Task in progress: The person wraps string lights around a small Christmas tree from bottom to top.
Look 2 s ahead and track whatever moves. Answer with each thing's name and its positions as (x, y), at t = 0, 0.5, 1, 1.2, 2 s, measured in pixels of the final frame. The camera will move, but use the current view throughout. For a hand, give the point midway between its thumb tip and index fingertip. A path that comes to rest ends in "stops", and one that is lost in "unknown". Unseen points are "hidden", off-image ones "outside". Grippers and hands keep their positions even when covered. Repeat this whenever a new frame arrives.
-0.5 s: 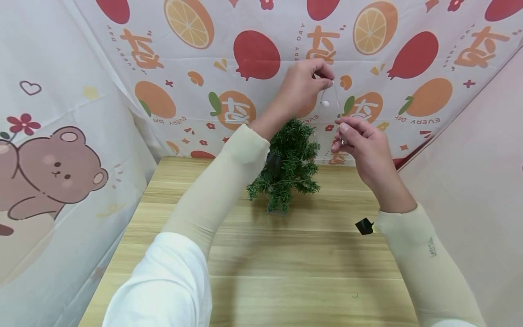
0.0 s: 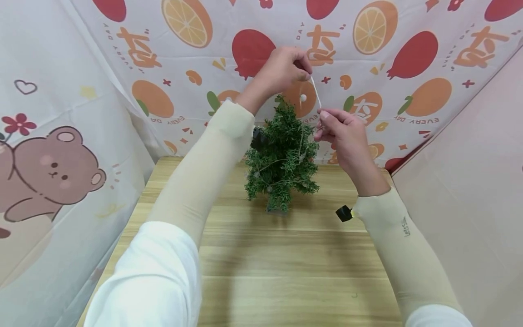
string lights with white bulbs: (318, 104) (302, 129) (279, 124) (271, 123) (283, 138)
left hand: (298, 74) (278, 81) (262, 87) (256, 91) (251, 115)
right hand: (306, 112) (291, 102) (264, 105) (254, 116) (276, 146)

